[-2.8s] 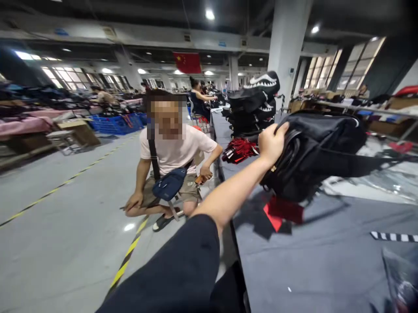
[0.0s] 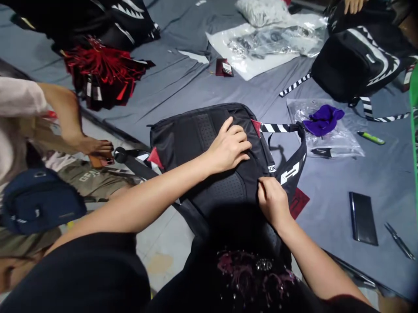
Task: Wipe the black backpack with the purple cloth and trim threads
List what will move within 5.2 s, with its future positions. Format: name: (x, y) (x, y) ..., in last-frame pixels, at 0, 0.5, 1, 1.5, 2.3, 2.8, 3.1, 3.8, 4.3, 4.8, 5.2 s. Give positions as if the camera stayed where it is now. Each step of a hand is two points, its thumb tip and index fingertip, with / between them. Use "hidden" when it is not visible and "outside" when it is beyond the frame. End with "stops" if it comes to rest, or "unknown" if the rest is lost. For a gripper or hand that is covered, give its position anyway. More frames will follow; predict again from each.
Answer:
black backpack: (219, 178) (222, 166) (223, 164) (223, 174) (219, 175) (219, 172) (219, 172) (217, 165) (218, 167) (218, 165) (215, 163)
purple cloth: (323, 120) (323, 120) (322, 119) (288, 140) (272, 159) (269, 167) (268, 159) (272, 162) (273, 169) (274, 162) (269, 168)
left hand: (252, 157)/(248, 152) (258, 160)/(254, 158) stops
right hand: (262, 185)/(255, 181) (297, 169)/(291, 166) (332, 121)/(331, 124) (322, 130)/(317, 126) (280, 150)/(283, 136) (269, 164)/(265, 157) (262, 170)/(257, 159) (260, 173)/(256, 156) (268, 167)/(267, 157) (274, 163)/(264, 155) (266, 157)/(264, 149)

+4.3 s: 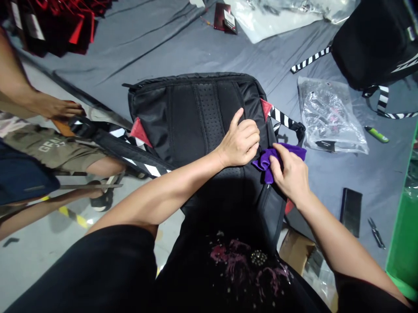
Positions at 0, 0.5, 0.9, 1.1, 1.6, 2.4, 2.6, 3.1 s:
purple cloth: (274, 159) (274, 150) (267, 156) (266, 154) (267, 156) (265, 146) (264, 146) (267, 151)
right hand: (273, 159)/(273, 146) (280, 154)/(270, 144) (272, 146)/(271, 136) (266, 141)/(272, 132) (261, 141)/(269, 121) (263, 138)/(267, 112) stops

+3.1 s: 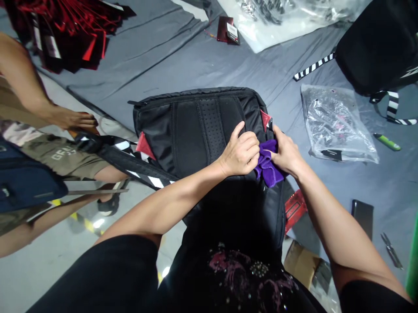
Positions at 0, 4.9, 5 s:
purple cloth: (268, 163) (270, 174) (269, 173)
right hand: (264, 149)/(266, 121) (269, 163)/(272, 141) (268, 157)/(272, 139)

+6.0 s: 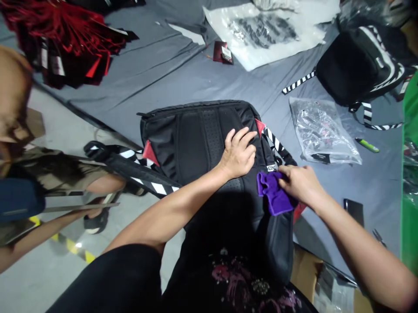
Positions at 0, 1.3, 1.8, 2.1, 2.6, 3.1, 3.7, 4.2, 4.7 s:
black backpack: (219, 176) (223, 176) (215, 160) (214, 159) (216, 165) (218, 163) (213, 158) (214, 163) (220, 180)
purple cloth: (276, 191) (273, 156) (262, 141) (259, 137) (271, 157) (270, 165) (261, 149) (272, 161) (290, 155)
right hand: (282, 178)/(281, 177) (263, 158)/(259, 160) (258, 152)/(250, 143) (255, 151)/(246, 141) (270, 161)/(262, 152) (278, 153)/(269, 143) (261, 160)/(251, 149) (269, 157)/(260, 145) (331, 174)/(332, 152)

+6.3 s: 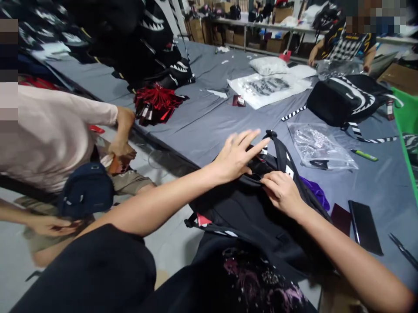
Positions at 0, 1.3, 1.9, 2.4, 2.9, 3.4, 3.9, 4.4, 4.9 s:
black backpack: (258, 213) (255, 192) (259, 190) (260, 195) (258, 191) (255, 193) (261, 197) (256, 192) (256, 190)
purple cloth: (316, 193) (316, 193) (306, 182) (304, 178) (304, 178) (302, 178) (286, 169) (267, 157) (266, 157)
left hand: (248, 164)/(262, 141) (256, 164)/(262, 135) (260, 163)/(262, 134) (259, 163)/(260, 135) (258, 163)/(258, 135) (256, 165)/(254, 135) (257, 163)/(256, 138) (252, 155)/(258, 141) (251, 158)/(254, 136)
right hand: (265, 185)/(258, 180) (258, 166)/(259, 142) (303, 183)/(309, 177) (325, 165)/(325, 173) (323, 170)/(325, 172) (304, 192)/(302, 185) unknown

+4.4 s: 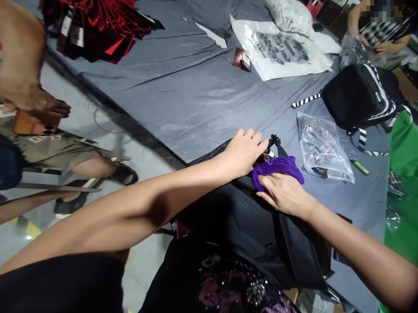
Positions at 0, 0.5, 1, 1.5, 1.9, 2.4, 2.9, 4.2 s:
black backpack: (255, 213) (254, 210) (253, 209) (253, 208) (250, 206) (249, 206) (248, 203) (246, 199)
left hand: (256, 159)/(268, 141) (253, 162)/(264, 133) (251, 157)/(264, 134) (251, 162)/(264, 134) (251, 158)/(264, 135) (252, 157)/(264, 136) (261, 162)/(268, 136) (264, 164)/(268, 137)
right hand: (257, 194)/(260, 186) (258, 191)/(258, 185) (257, 188)/(258, 182) (281, 187)/(279, 180) (259, 189)/(261, 184) (251, 192)/(258, 185) (261, 191)/(269, 186) (260, 189)/(261, 182)

